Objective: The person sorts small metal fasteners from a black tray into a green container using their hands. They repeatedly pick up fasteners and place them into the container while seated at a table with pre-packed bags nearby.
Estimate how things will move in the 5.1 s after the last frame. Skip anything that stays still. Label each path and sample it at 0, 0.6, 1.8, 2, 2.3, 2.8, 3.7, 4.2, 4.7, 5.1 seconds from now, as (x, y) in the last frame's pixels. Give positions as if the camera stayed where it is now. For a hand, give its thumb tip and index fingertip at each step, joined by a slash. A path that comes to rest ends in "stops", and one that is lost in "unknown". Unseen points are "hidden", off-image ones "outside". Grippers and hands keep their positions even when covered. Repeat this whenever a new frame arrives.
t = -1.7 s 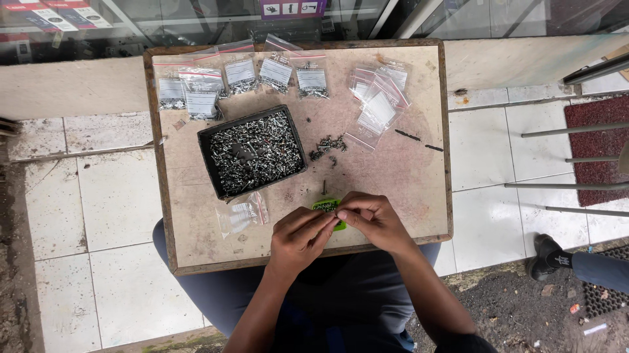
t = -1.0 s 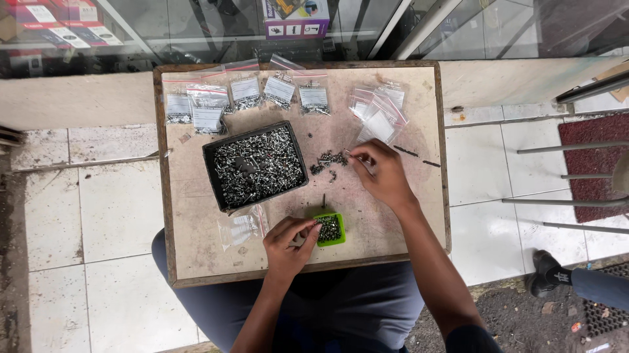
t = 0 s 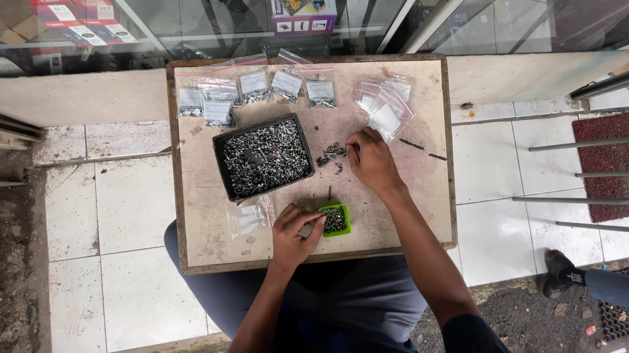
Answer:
left hand: (324, 214)/(323, 214) (318, 215)/(318, 214) (319, 213)/(322, 209) (320, 212)/(322, 208) (319, 212)/(322, 206) (330, 219)/(333, 217) (330, 223)/(330, 212) (335, 183)/(333, 177) (331, 197)/(330, 197) (334, 216)/(331, 210)
right hand: (350, 147)/(348, 145) (354, 156)/(352, 151) (342, 164)/(336, 161) (344, 165)/(339, 164) (350, 183)/(347, 179) (332, 218)/(334, 215) (360, 212)/(357, 209) (358, 169)/(355, 164) (351, 160)/(351, 152) (350, 159)/(346, 156)

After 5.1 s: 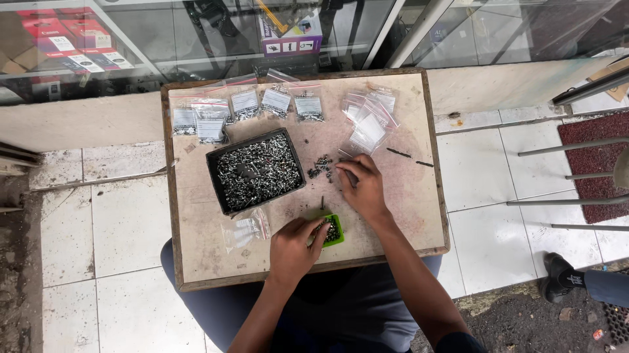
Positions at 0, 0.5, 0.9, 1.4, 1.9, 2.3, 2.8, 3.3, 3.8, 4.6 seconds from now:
left hand: (326, 225)/(323, 219) (311, 204)/(312, 194) (308, 204)/(312, 199) (310, 205)/(314, 201) (326, 191)/(327, 182) (332, 182)/(331, 172) (326, 180)/(325, 174) (314, 216)/(317, 212) (315, 217)/(320, 210) (317, 205)/(320, 199)
right hand: (339, 169)/(336, 166) (346, 202)/(342, 192) (332, 179)/(328, 174) (336, 179)/(335, 176) (339, 219)/(335, 209) (344, 181)/(341, 177) (345, 184)/(344, 183) (330, 222)/(330, 212) (334, 170)/(331, 163) (343, 192)/(340, 190)

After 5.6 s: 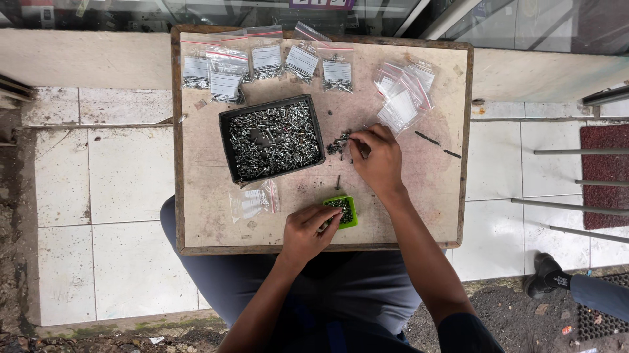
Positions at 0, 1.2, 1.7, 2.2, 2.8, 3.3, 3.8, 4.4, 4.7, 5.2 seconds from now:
left hand: (340, 211)/(343, 208) (328, 210)/(323, 212) (346, 219)/(350, 214) (329, 205)/(327, 201) (321, 214)/(319, 207) (334, 213)/(335, 206) (326, 205)/(330, 197) (339, 209)/(341, 207) (333, 216)/(335, 212) (348, 180)/(346, 178)
right hand: (352, 140)/(352, 137) (352, 141)/(348, 139) (350, 215)/(348, 224) (341, 156)/(337, 153) (352, 209)/(348, 207) (378, 170)/(374, 162) (362, 159)/(359, 157) (354, 175)/(351, 169) (354, 152)/(352, 150) (363, 190)/(362, 185)

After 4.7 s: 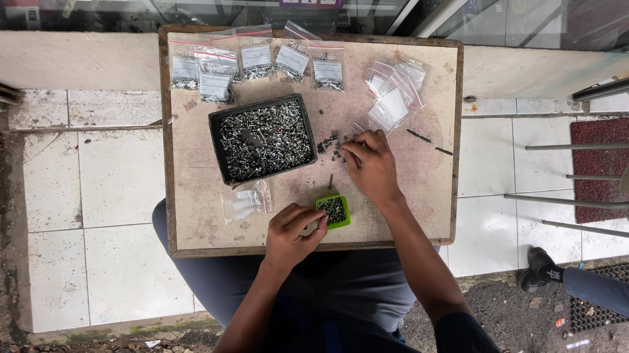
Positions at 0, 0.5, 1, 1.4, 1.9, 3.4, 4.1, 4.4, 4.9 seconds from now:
left hand: (324, 215)/(327, 211) (339, 179)/(338, 177) (340, 159)/(339, 159) (355, 181)/(361, 174) (332, 206)/(333, 205) (332, 178)/(326, 188) (327, 184)/(321, 183) (324, 183)/(319, 182) (315, 181)/(317, 180)
right hand: (345, 150)/(343, 148) (355, 188)/(354, 183) (355, 144)/(351, 141) (362, 184)/(361, 182) (357, 142)/(361, 136) (358, 167)/(357, 162) (372, 163)/(369, 161) (343, 111)/(339, 96) (322, 163)/(319, 113)

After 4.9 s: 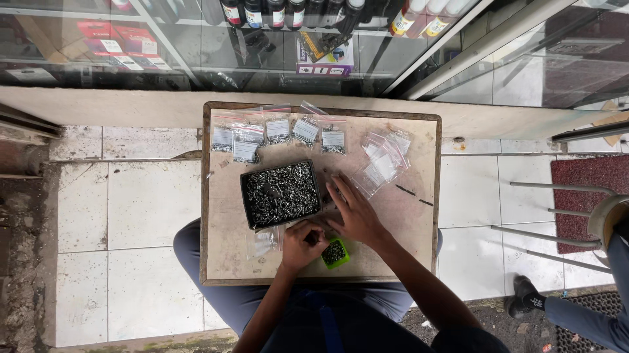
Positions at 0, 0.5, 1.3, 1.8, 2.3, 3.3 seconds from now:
small pile of dark metal fasteners: (332, 199) (327, 199) (335, 199) (330, 205) (326, 210) (328, 219)
left hand: (321, 231)/(322, 231) (324, 231)/(324, 229) (324, 224)/(326, 218) (321, 232)/(323, 228) (305, 232)/(306, 227) (305, 229)/(307, 225)
right hand: (326, 217)/(325, 184) (320, 208)/(318, 183) (355, 217)/(361, 190) (321, 209)/(323, 200) (324, 210)/(335, 215) (321, 215)/(332, 208)

